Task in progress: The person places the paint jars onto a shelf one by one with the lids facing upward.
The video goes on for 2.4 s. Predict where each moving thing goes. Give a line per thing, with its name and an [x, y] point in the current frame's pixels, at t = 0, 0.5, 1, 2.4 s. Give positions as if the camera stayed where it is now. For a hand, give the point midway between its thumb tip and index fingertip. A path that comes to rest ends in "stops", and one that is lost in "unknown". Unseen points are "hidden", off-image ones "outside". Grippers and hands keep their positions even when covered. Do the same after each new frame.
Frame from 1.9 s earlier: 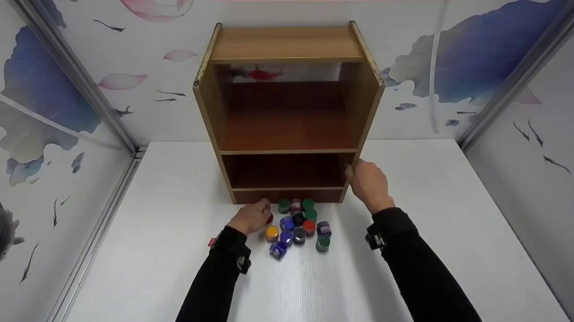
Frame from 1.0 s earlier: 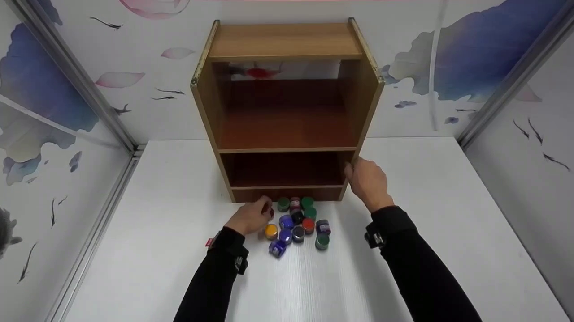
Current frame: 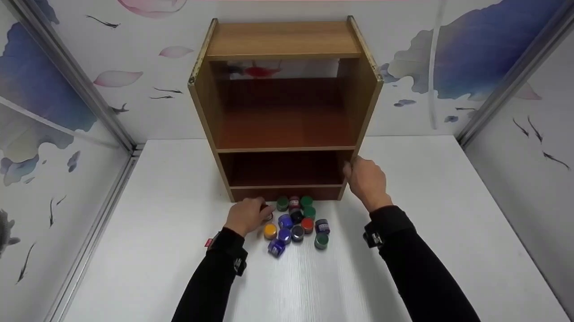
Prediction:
red-lidded paint jar: [266, 212] [269, 210] [272, 205] [255, 136]
left hand: [274, 209] [279, 206] [285, 199] [268, 129]

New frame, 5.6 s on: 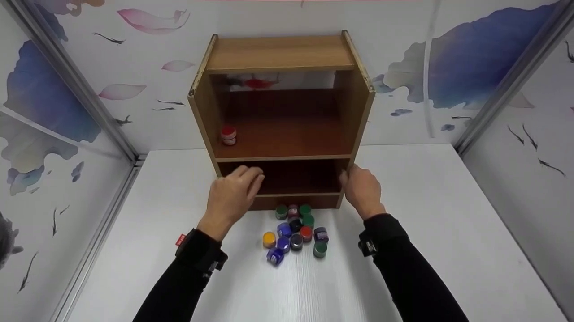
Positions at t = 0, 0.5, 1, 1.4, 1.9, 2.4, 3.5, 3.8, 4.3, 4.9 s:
left hand: [267, 177] [278, 210] [285, 212] [290, 214] [282, 214] [280, 214] [283, 213] [284, 210] [290, 208] [300, 206]

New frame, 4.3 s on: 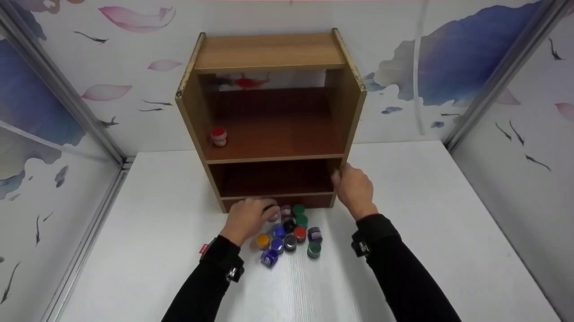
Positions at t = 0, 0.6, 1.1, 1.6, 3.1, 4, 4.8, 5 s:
green-lidded paint jar: [272, 213] [282, 211] [275, 193] [257, 151] [240, 136] hidden [236, 135] [236, 135]
left hand: [283, 208] [294, 207] [286, 188] [269, 147] [250, 133] [260, 123] [277, 208] [273, 214]

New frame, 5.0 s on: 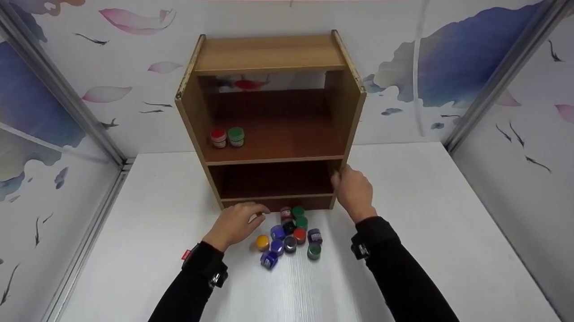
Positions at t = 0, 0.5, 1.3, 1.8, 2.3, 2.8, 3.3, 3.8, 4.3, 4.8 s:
blue-lidded paint jar: [277, 233] [277, 233] [278, 233] [278, 234] [278, 233] [277, 227] [274, 226] [274, 224] [273, 221] [273, 218]
left hand: [273, 216] [281, 226] [285, 234] [285, 235] [285, 235] [285, 230] [285, 226] [284, 219] stops

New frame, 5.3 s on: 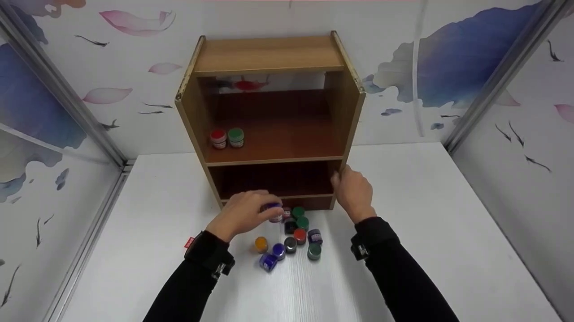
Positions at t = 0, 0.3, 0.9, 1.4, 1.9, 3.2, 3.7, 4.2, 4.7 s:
blue-lidded paint jar: [274, 212] [273, 205] [267, 172] [258, 139] stops
left hand: [288, 209] [285, 201] [279, 169] [269, 136] [267, 135] [263, 120] [253, 155] [264, 211] [275, 224]

